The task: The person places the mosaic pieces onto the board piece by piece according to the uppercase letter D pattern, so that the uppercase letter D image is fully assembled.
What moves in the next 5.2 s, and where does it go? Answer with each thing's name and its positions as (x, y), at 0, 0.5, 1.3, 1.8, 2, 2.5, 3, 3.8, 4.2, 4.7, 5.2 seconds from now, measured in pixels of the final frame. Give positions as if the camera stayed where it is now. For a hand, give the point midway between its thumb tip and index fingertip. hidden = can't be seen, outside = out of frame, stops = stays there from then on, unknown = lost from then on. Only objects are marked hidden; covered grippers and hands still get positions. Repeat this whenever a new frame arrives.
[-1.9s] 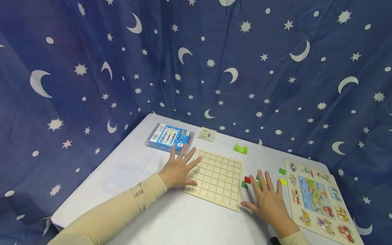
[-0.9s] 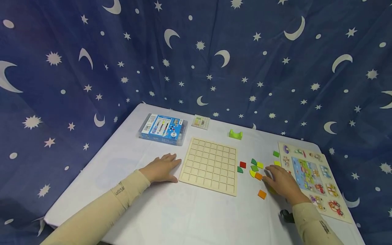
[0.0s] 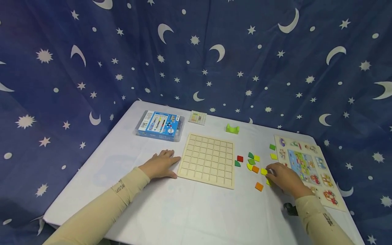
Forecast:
light green square tile: (251, 161) (251, 161) (249, 160) (217, 147) (204, 144) (197, 142) stops
light green square tile: (273, 147) (273, 147) (273, 147) (273, 147) (273, 147) (273, 147) (273, 147) (269, 147) (267, 147) (265, 145) (224, 140)
right hand: (265, 173) (253, 164) (249, 162) (217, 148) (203, 145) (196, 145) (196, 144) (264, 144) (267, 148) (265, 144) (223, 138)

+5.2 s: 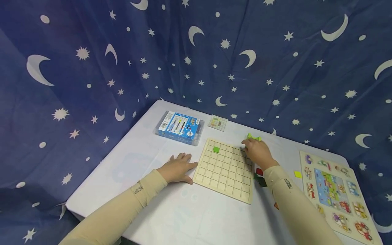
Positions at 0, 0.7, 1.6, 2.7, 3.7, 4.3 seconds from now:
light green square tile: (244, 149) (220, 150) (223, 152) stops
yellow square tile: hidden hidden hidden (277, 172) (278, 172) (251, 158)
right hand: (243, 147) (218, 150) (249, 153) (276, 174) (276, 172) (251, 160)

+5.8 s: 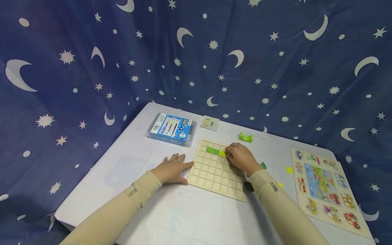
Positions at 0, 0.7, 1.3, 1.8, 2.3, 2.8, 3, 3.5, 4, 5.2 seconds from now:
yellow square tile: (290, 170) (284, 169) (280, 168) (266, 162) (220, 153) (206, 154) stops
right hand: (225, 154) (277, 165) (276, 169) (262, 159) (218, 152) (205, 152) (207, 153) (206, 154) (228, 156) (275, 186)

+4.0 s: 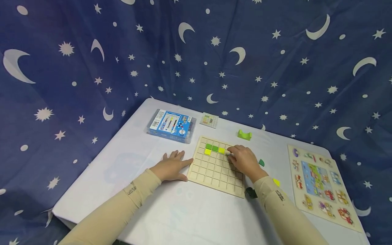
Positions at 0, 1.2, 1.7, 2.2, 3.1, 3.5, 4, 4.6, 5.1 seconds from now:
yellow square tile: (277, 182) (274, 182) (257, 169) (213, 159) (205, 157) stops
right hand: (228, 153) (273, 183) (256, 172) (214, 160) (207, 158) (225, 161) (263, 177) (279, 194) (279, 194)

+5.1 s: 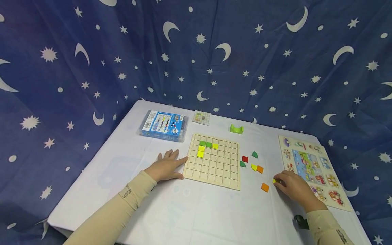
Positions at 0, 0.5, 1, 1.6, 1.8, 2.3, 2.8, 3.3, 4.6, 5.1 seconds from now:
yellow square tile: (275, 181) (275, 181) (275, 181) (247, 169) (223, 163) (200, 159) stops
orange square tile: (260, 169) (260, 169) (260, 169) (260, 169) (260, 169) (260, 169) (260, 169) (260, 169) (259, 167) (224, 164)
right hand: (272, 184) (273, 183) (274, 183) (247, 170) (223, 164) (200, 159) (197, 159) (207, 158) (256, 168) (223, 164)

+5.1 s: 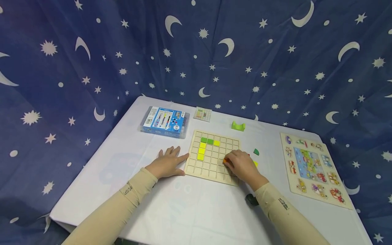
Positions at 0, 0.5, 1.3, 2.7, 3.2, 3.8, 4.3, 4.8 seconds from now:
orange square tile: (225, 161) (200, 164) stops
orange square tile: (266, 185) (266, 185) (266, 185) (265, 183) (254, 175) (207, 164) stops
right hand: (225, 161) (198, 164) (199, 163) (261, 184) (249, 176) (204, 165) (201, 164) (222, 159)

